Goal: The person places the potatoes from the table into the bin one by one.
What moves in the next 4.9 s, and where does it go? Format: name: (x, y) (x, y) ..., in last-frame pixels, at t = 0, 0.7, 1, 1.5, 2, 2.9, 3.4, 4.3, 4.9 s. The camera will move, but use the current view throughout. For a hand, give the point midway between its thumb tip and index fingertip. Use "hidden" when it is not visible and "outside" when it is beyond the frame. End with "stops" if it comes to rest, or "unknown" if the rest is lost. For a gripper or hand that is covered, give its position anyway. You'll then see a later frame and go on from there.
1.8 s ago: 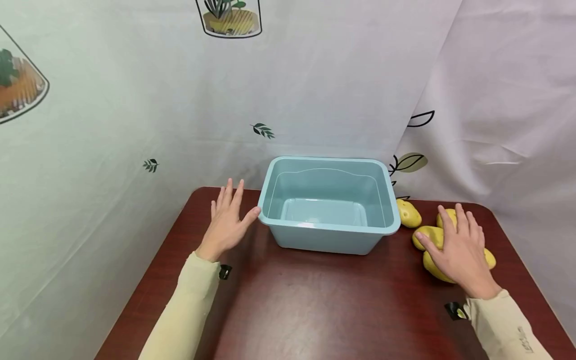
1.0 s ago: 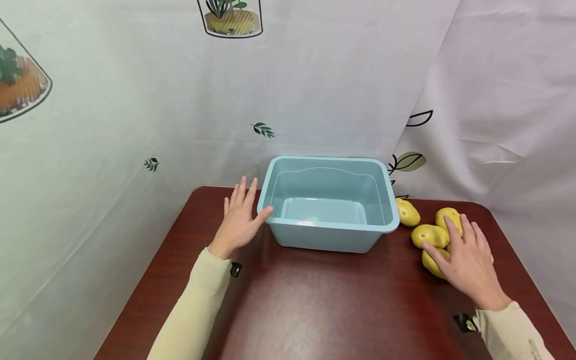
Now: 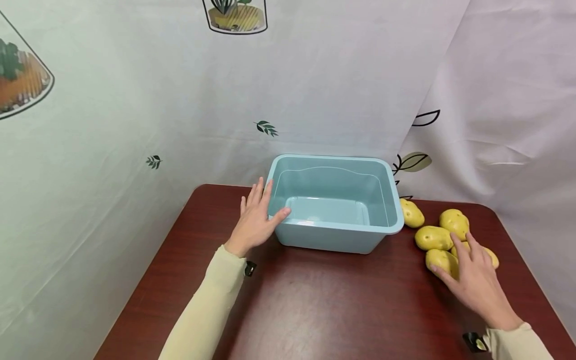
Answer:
yellow potato: (442, 264) (442, 264) (442, 264) (442, 264) (442, 264) (439, 263) (439, 261) (439, 255) (438, 251)
right hand: (444, 250) (443, 259) (445, 261) (442, 265) (444, 267) (446, 267) (447, 267) (446, 260) (445, 255)

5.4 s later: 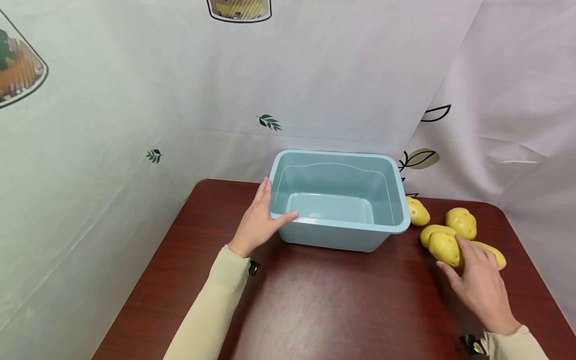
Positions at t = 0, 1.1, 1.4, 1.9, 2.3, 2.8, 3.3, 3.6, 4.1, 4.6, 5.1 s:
yellow potato: (445, 249) (444, 240) (444, 237) (444, 233) (441, 229) (439, 225) (437, 221) (436, 218) (433, 215) (426, 209) (423, 205)
right hand: (451, 251) (450, 243) (450, 241) (449, 236) (446, 232) (444, 230) (441, 225) (439, 223) (436, 219) (428, 214) (424, 209)

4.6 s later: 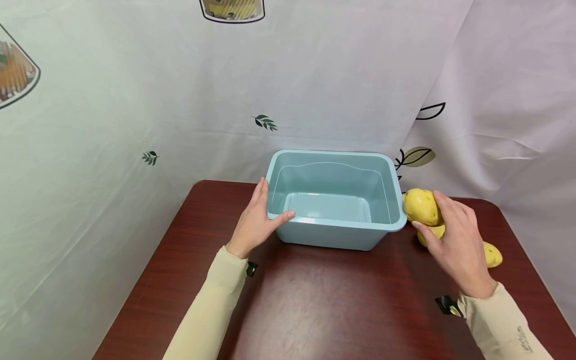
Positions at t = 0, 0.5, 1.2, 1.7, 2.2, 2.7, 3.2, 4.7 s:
yellow potato: (422, 207) (418, 203) (408, 198) (398, 196) (390, 195) (379, 195) (368, 195) (351, 195)
right hand: (424, 212) (420, 208) (408, 201) (398, 199) (390, 198) (379, 198) (367, 198) (349, 198)

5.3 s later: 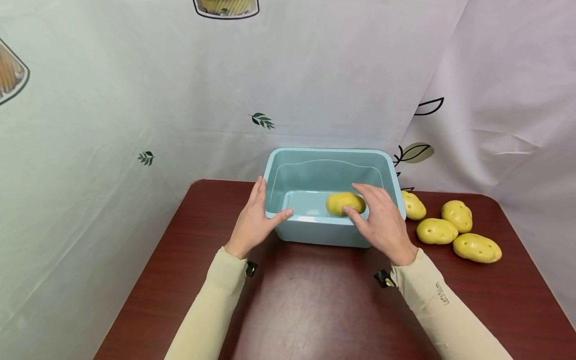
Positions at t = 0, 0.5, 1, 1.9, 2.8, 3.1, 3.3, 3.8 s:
yellow potato: (345, 205) (334, 216) hidden hidden hidden hidden hidden hidden
right hand: (346, 198) (348, 198) (355, 197) (375, 198) (397, 204) (401, 206) (404, 207) (415, 208)

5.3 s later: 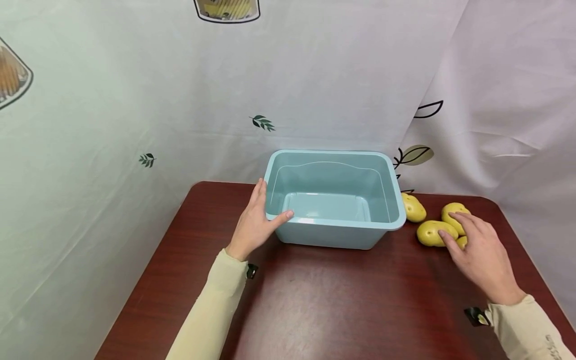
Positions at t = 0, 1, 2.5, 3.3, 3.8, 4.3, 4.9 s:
long yellow potato: (463, 242) (463, 242) (463, 242) (453, 245) (452, 244) (450, 242) (448, 241)
right hand: (449, 225) (456, 235) (465, 248) (470, 251) (472, 251) stops

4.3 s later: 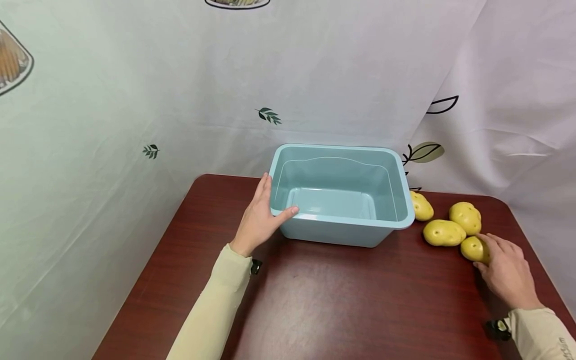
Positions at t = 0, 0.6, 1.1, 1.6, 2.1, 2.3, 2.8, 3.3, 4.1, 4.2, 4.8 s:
long yellow potato: (475, 249) (477, 248) (477, 245) (478, 243) (476, 239) (475, 238) (475, 236) (472, 233) (467, 229) (467, 228) (462, 226)
right hand: (480, 252) (484, 250) (485, 248) (485, 245) (483, 242) (482, 240) (480, 239) (472, 230) (472, 230) (471, 229) (464, 224)

